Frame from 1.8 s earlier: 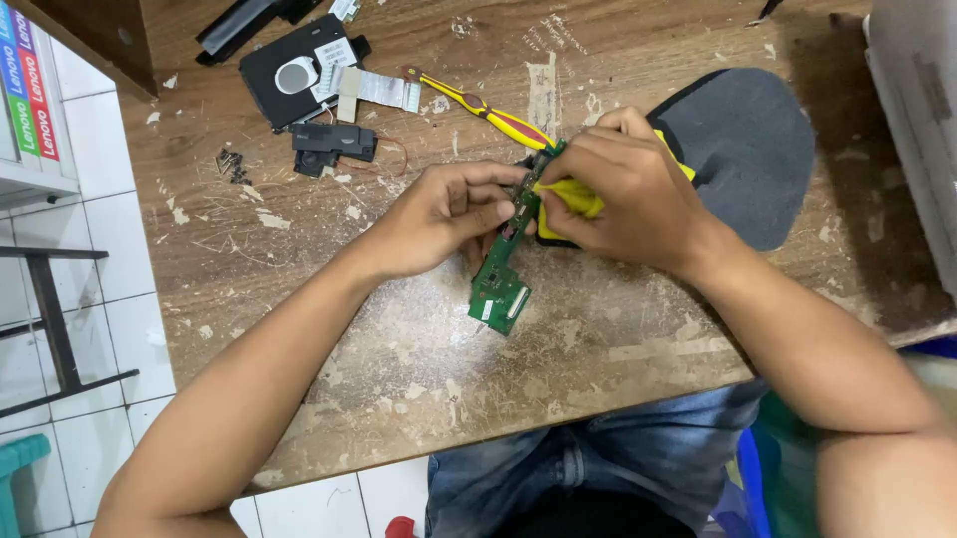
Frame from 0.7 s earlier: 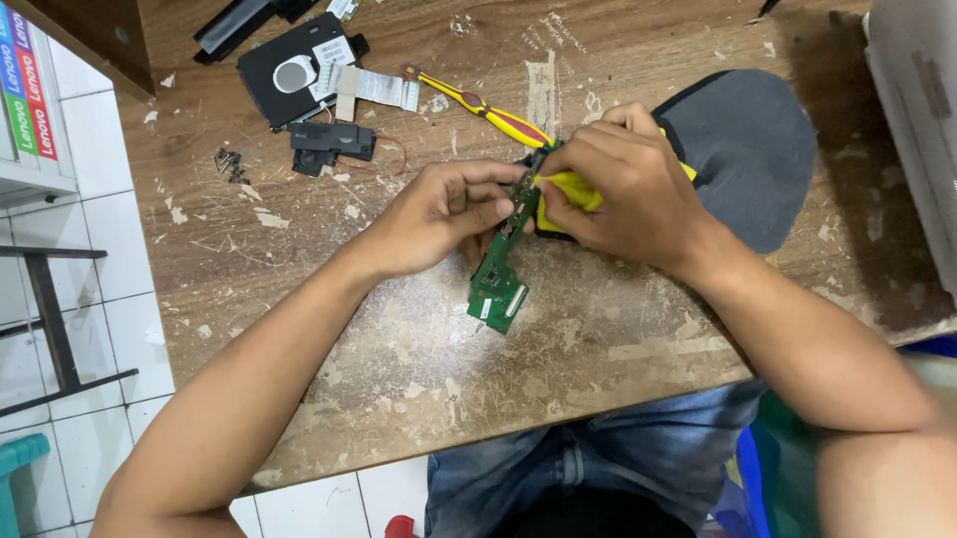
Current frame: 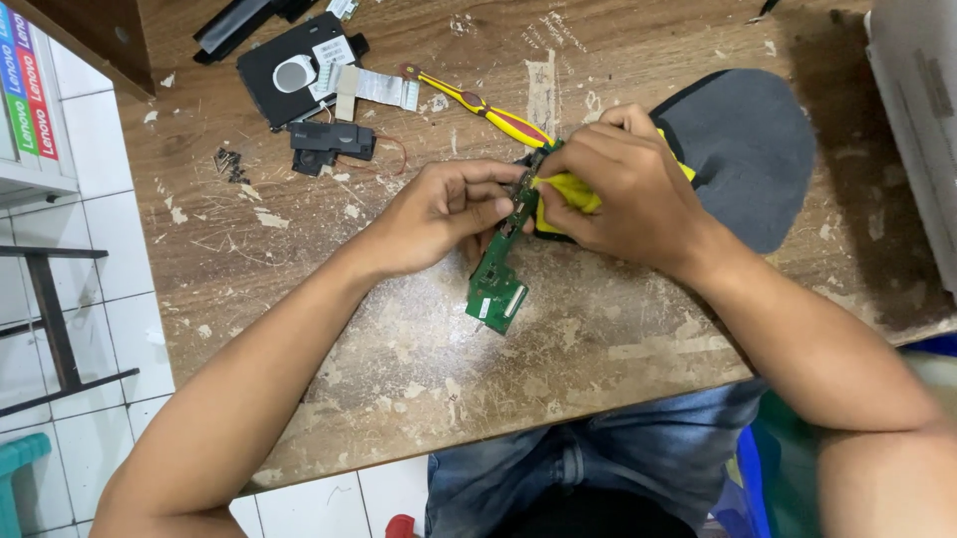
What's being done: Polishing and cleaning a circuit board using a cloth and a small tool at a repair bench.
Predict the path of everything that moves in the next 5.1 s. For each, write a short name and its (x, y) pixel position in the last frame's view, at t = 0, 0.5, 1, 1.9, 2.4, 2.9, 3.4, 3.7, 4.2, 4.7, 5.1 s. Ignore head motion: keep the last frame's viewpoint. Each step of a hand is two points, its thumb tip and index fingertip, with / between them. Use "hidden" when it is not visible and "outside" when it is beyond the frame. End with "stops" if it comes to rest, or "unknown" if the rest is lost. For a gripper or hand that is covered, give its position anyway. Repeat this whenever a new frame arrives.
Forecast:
grey and yellow cloth: (706, 161) (697, 165) (690, 165) (682, 166) (674, 165) (679, 164) (678, 163) (682, 163) (684, 162) (675, 162) (692, 157)
right hand: (542, 181)/(546, 180) (532, 195)/(538, 194) (524, 207)/(531, 205) (526, 214)/(528, 211) (513, 228)/(515, 225) (518, 220)/(522, 217) (515, 215)/(518, 211) (518, 215)/(523, 211) (523, 222)/(528, 218) (513, 237)/(523, 236) (535, 214)/(544, 209)

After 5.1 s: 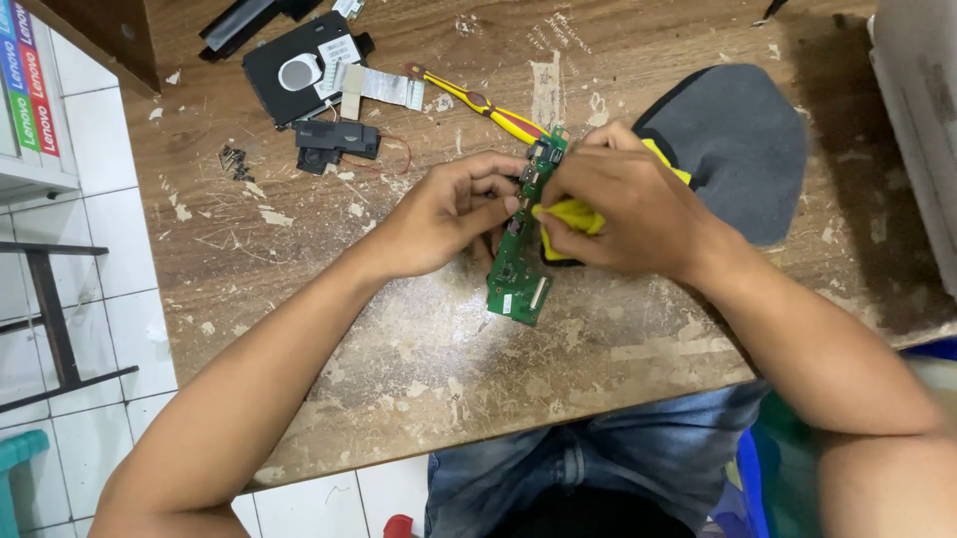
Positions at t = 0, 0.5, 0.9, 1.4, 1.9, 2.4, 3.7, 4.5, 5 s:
grey and yellow cloth: (698, 160) (702, 162) (709, 164) (731, 163) (728, 163) (734, 166) (718, 165) (714, 163) (709, 164)
left hand: (511, 205)/(535, 173) (510, 209)/(533, 174) (509, 208)/(534, 175) (513, 213)/(536, 173) (513, 216)/(533, 171) (515, 215)/(533, 174) (522, 228)/(540, 194) (519, 223)/(540, 185) (520, 227)/(537, 186)
right hand: (540, 215)/(549, 210) (534, 222)/(544, 220) (538, 212)/(546, 205) (559, 174)/(574, 175) (568, 187)/(574, 176) (569, 186)/(573, 179) (549, 194)/(559, 193) (544, 214)/(551, 211) (542, 205)/(555, 210)

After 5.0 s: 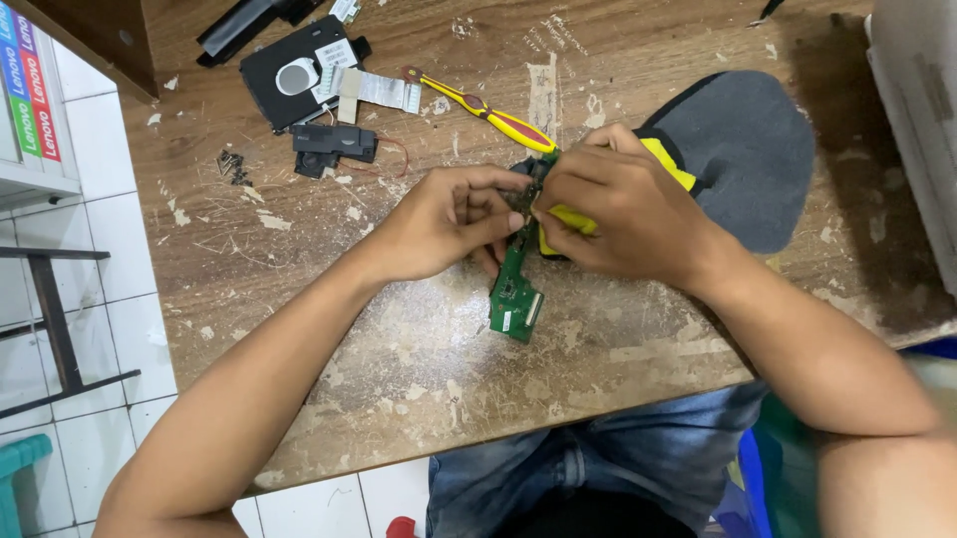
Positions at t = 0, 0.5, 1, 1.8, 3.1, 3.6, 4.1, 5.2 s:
grey and yellow cloth: (706, 164) (705, 165) (709, 166) (694, 166) (680, 169) (687, 166) (698, 162) (690, 167)
right hand: (539, 207)/(552, 211) (538, 202)/(547, 207) (542, 215)/(551, 217) (532, 215)/(543, 218) (518, 244)/(532, 247) (524, 236)/(532, 244) (538, 217)/(549, 220) (525, 213)/(537, 217)

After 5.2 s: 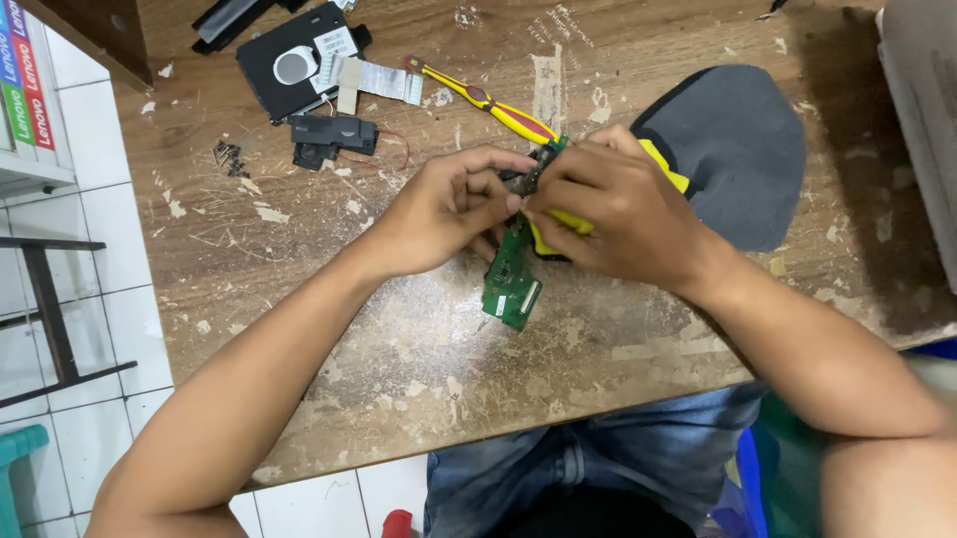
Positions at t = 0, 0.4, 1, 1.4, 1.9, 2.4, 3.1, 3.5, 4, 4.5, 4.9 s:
grey and yellow cloth: (698, 161) (707, 158) (709, 162) (718, 162) (716, 162) (720, 165) (712, 164) (713, 162) (720, 163) (715, 160) (710, 160)
right hand: (528, 208)/(541, 212) (537, 199)/(547, 200) (538, 195)/(548, 200) (548, 184)/(553, 182) (539, 196)/(548, 194) (549, 181)/(553, 181) (535, 202)/(544, 200) (537, 196)/(543, 192) (543, 191)/(548, 188) (539, 200)/(540, 195) (534, 199)/(539, 191)

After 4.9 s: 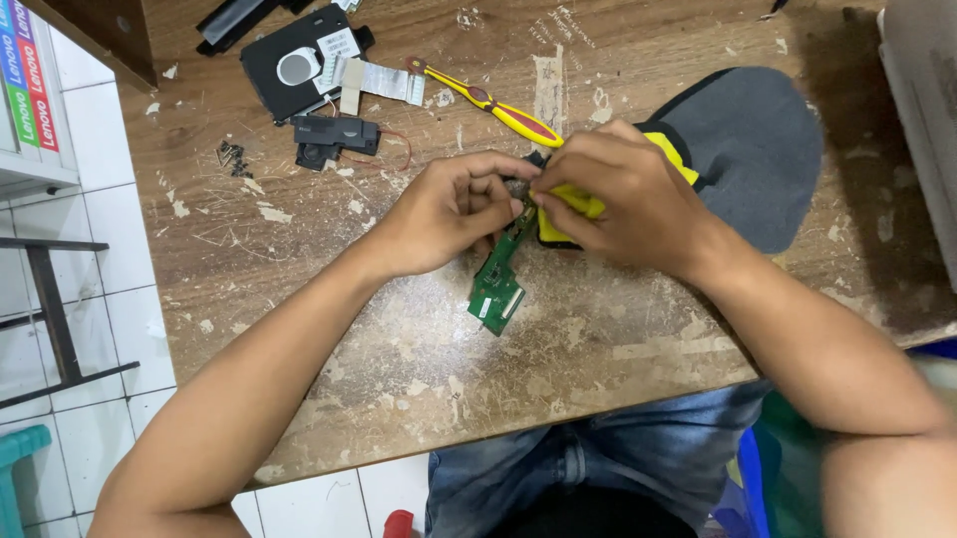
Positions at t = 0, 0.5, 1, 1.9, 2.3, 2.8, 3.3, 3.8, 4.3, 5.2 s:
right hand: (535, 199)/(541, 192) (548, 178)/(550, 175) (532, 204)/(541, 199) (537, 196)/(543, 193) (548, 184)/(549, 179) (549, 182)/(556, 182) (550, 190)/(561, 188) (555, 194)/(564, 191) (544, 185)/(558, 188) (538, 221)/(542, 221)

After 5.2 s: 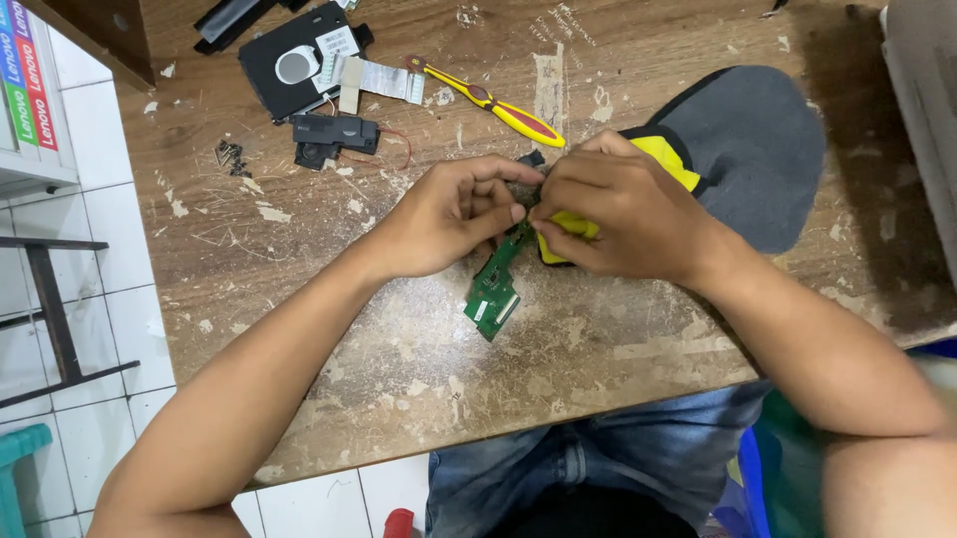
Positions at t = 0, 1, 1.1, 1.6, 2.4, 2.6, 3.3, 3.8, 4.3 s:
green circuit board: (507, 250) (507, 249) (507, 248) (507, 248) (519, 247) (519, 245) stops
left hand: (521, 218)/(544, 187) (520, 217)/(542, 183) (520, 220)/(541, 187) (516, 218)/(541, 185) (522, 246)/(547, 177) (518, 242)/(545, 171) stops
right hand: (538, 220)/(543, 220) (538, 198)/(549, 197) (535, 204)/(543, 203) (529, 223)/(532, 219) (546, 184)/(554, 182) (550, 185)/(560, 176) (549, 189)/(551, 182) (550, 180)/(559, 177) (530, 209)/(543, 204)

